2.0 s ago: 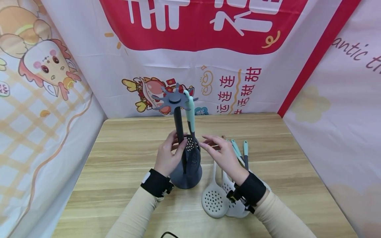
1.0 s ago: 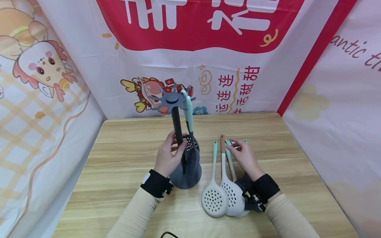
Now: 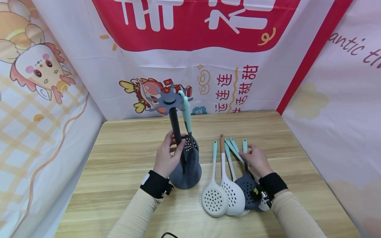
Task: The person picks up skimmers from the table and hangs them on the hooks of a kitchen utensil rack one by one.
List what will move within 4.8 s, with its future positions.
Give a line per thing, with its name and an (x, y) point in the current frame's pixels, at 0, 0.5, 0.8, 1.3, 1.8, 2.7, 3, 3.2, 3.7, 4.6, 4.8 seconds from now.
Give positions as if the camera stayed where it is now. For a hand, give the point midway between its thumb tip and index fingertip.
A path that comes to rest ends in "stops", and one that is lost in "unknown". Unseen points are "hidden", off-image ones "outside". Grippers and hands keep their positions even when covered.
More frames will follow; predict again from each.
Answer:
dark gray skimmer with mint handle: (246, 168) (247, 168) (247, 168) (247, 167) (246, 162) (250, 154) (250, 152) (250, 149) (240, 143) (223, 139) (220, 140)
right hand: (241, 149) (242, 158) (242, 162) (242, 162) (242, 152) (246, 143) (246, 141) (246, 139) (237, 135) (219, 135) (216, 136)

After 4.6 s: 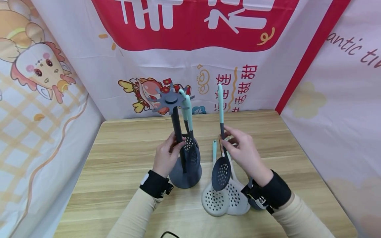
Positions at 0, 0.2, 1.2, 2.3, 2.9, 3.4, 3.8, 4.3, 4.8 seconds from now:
dark gray skimmer with mint handle: (223, 138) (221, 139) (212, 143) (209, 142) (206, 142) (205, 142) (202, 142) (200, 141) (199, 141)
right hand: (219, 134) (216, 136) (208, 143) (205, 142) (202, 143) (201, 142) (198, 142) (197, 140) (195, 140)

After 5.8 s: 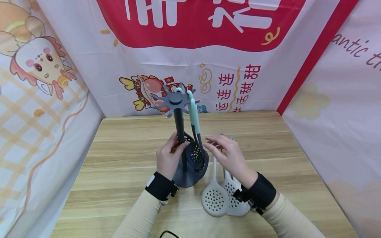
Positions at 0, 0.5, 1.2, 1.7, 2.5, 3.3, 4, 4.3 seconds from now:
right hand: (203, 142) (216, 140) (231, 148) (236, 155) (238, 160) (240, 164) stops

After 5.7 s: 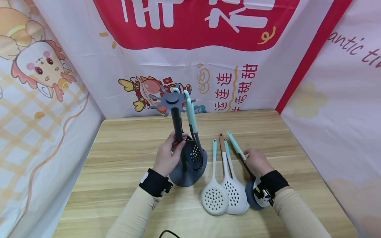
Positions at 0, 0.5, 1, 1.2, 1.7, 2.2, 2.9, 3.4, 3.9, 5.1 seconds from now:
beige skimmer with mint handle: (245, 159) (245, 156) (243, 152) (242, 151) (240, 148) (238, 147) (234, 144) (232, 143) (230, 142) (227, 140)
right hand: (242, 158) (242, 156) (239, 151) (237, 150) (236, 146) (234, 144) (230, 141) (227, 140) (225, 139) (222, 136)

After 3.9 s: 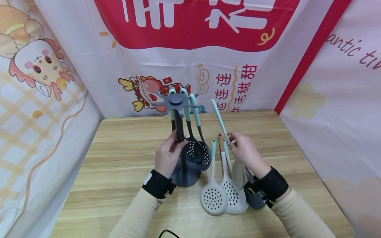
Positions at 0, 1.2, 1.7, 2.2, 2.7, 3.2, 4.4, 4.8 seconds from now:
beige skimmer with mint handle: (229, 141) (226, 140) (223, 138) (221, 137) (219, 136) (218, 137) stops
right hand: (224, 139) (221, 136) (219, 135) (216, 135) (214, 136) (214, 138) stops

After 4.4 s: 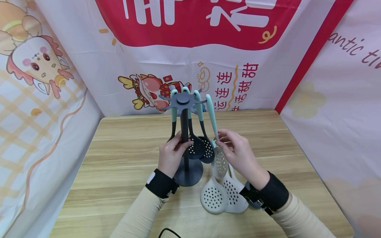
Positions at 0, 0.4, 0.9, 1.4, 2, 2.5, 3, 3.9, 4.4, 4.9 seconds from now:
beige skimmer with mint handle: (217, 137) (216, 137) (215, 138) (214, 138) (213, 138) (211, 138) stops
right hand: (213, 137) (213, 137) (212, 138) (212, 138) (210, 138) (208, 138) (206, 138) (205, 141) (210, 143) (217, 141)

